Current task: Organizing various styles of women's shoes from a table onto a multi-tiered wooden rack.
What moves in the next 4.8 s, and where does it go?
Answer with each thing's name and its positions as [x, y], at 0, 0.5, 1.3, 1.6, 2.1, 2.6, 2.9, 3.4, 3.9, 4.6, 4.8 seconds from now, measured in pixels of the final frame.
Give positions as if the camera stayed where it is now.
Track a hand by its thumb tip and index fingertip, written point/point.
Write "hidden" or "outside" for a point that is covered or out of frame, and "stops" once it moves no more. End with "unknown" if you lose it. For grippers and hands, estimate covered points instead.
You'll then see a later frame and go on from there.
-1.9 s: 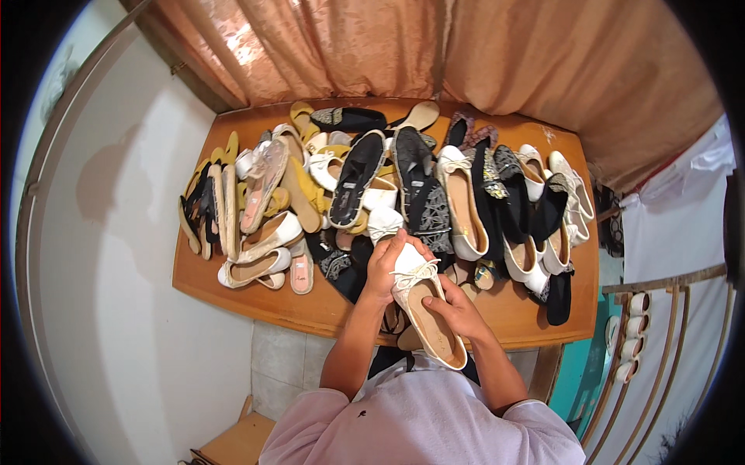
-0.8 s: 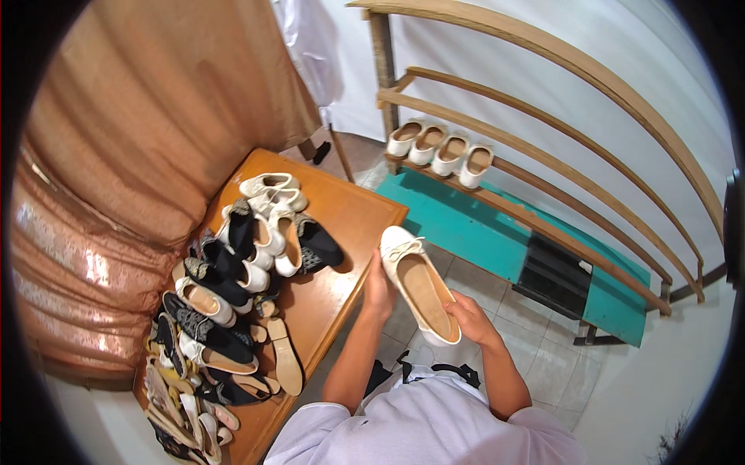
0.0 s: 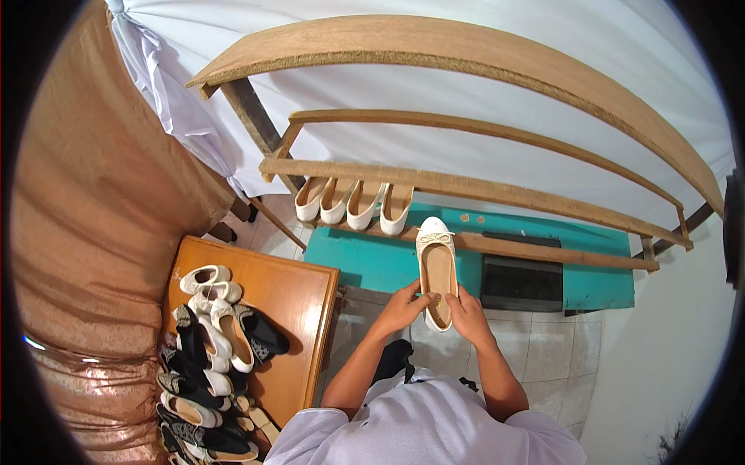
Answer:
white ballet flat with bow: [436, 273] [442, 238] [435, 226] [429, 253] [429, 253] [429, 252] [427, 205] [412, 199] stops
left hand: [433, 295]/[432, 279] [436, 248]/[432, 252] [422, 223]/[417, 210] [423, 222]/[419, 212] [426, 222]/[423, 214] [425, 212]/[419, 203] [404, 226]/[402, 217] [295, 402]/[292, 398] outside outside outside
right hand: [450, 294]/[449, 284] [453, 258]/[453, 252] [438, 229]/[443, 224] [438, 240]/[442, 230] [460, 250]/[464, 243] [458, 229]/[460, 223] [431, 217]/[432, 216] [333, 338]/[335, 337] [299, 445]/[301, 445] [235, 448]/[236, 448] [230, 451]/[231, 451]

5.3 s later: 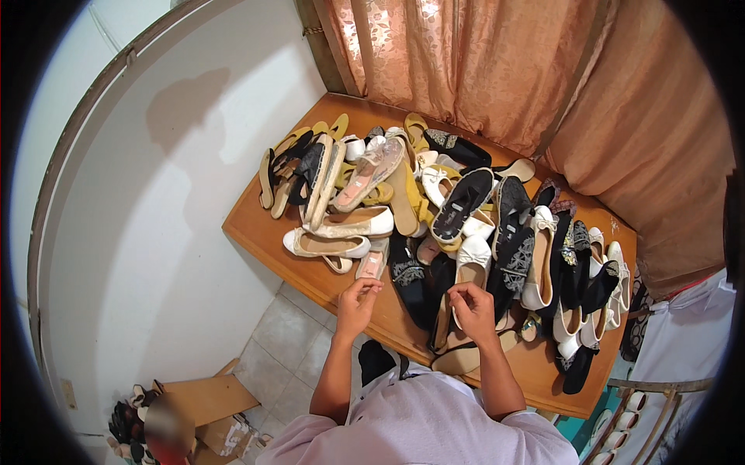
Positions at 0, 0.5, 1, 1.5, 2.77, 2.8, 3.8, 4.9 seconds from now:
white ballet flat with cream bow: [327, 244] [327, 244] [332, 247] [304, 237] [399, 305] [403, 309] [498, 458] outside
left hand: [376, 286]/[379, 285] [320, 262]/[325, 260] [306, 248]/[307, 247] [292, 238]/[265, 215] [395, 289]/[430, 242] [399, 294]/[436, 246] [505, 436]/[539, 423] outside
right hand: [454, 293]/[452, 294] [387, 271]/[388, 265] [369, 270]/[371, 249] [351, 276]/[356, 267] [426, 306]/[437, 295] [431, 312]/[442, 301] [490, 458]/[506, 452] outside

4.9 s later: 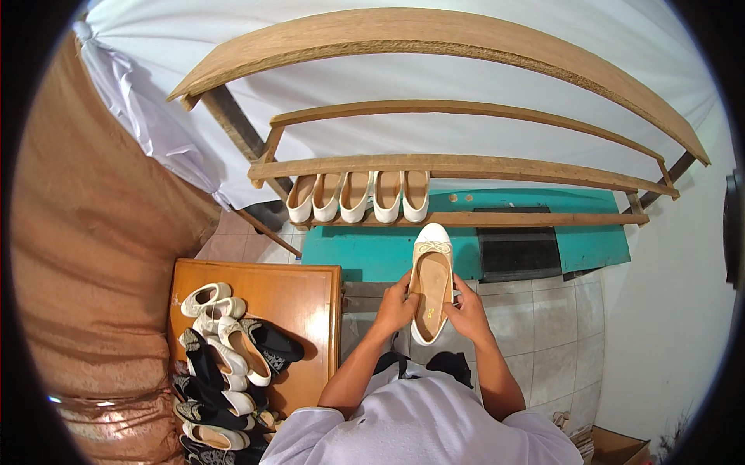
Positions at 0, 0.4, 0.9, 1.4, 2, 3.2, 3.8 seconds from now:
white ballet flat with cream bow: [431, 284] [458, 237] [459, 199] [457, 196] [448, 200] [437, 174] [429, 212]
left hand: [416, 295]/[416, 269] [442, 258]/[435, 234] [448, 218]/[442, 210] [446, 199]/[439, 189] [437, 210]/[427, 195] [423, 203]/[419, 194] [312, 415]/[308, 411]
right hand: [447, 304]/[453, 271] [469, 263]/[471, 237] [463, 225]/[465, 211] [457, 213]/[461, 200] [449, 207]/[453, 200] [444, 204]/[438, 194] [349, 314]/[340, 315]

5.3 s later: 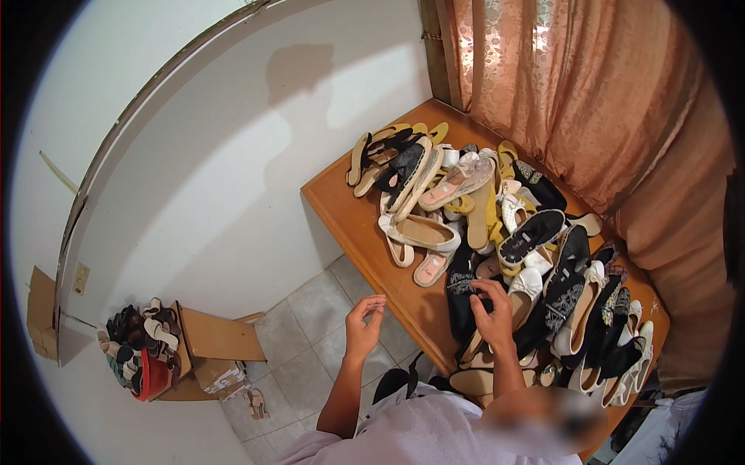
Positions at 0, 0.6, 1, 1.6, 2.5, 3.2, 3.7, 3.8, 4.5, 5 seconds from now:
white pointed flat with bow: [420, 232] [417, 230] [422, 238] [457, 219] [518, 342] outside outside outside outside hidden
left hand: [381, 307]/[383, 300] [420, 263]/[419, 256] [427, 250]/[427, 251] [455, 252]/[455, 254] [516, 326]/[525, 321] outside outside outside outside outside
right hand: [473, 298]/[474, 285] [450, 243]/[453, 231] [455, 246]/[455, 234] [497, 262]/[496, 242] [509, 363]/[509, 371] outside outside outside outside outside

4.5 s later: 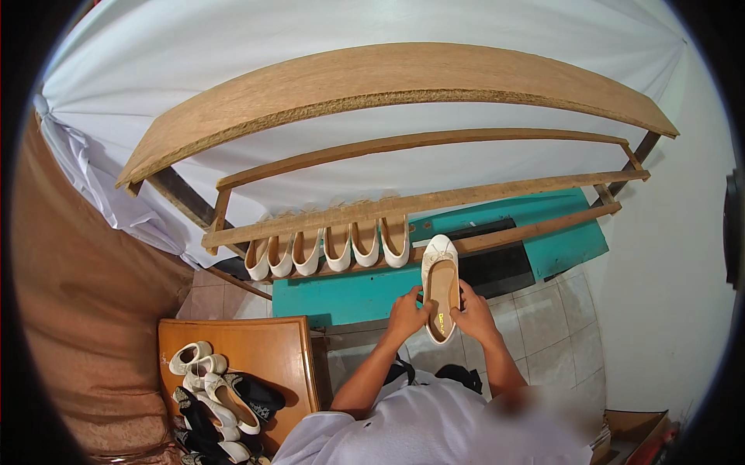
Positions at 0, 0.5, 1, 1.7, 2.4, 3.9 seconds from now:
white pointed flat with bow: [440, 288] [435, 246] [430, 242] [430, 272] [430, 270] [425, 228]
left hand: [431, 303]/[422, 290] [425, 257]/[417, 247] [420, 237]/[413, 228] [418, 243]/[405, 229] [414, 236]/[404, 227] outside
right hand: [454, 312]/[458, 281] [451, 260]/[450, 237] [436, 235]/[437, 218] [438, 249]/[441, 234] [438, 247]/[440, 231] outside

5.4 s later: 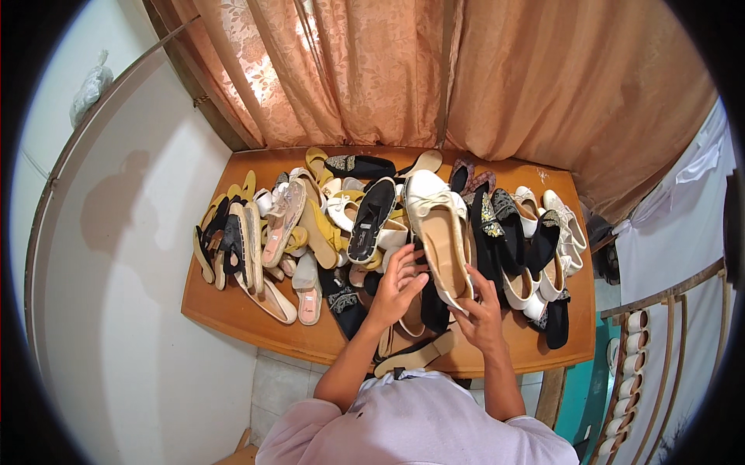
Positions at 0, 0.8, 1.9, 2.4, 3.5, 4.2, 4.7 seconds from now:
white round-toe flat with bow: [441, 238] [452, 300] outside outside outside [577, 461] [589, 464]
left hand: [425, 276]/[413, 247] [442, 302]/[447, 296] outside outside [596, 463]/[601, 458] [593, 452]/[596, 443] [605, 461]/[611, 453]
right hand: [453, 310]/[457, 302] [459, 327]/[475, 306] outside outside outside [573, 459]/[576, 458] [579, 462]/[585, 461]

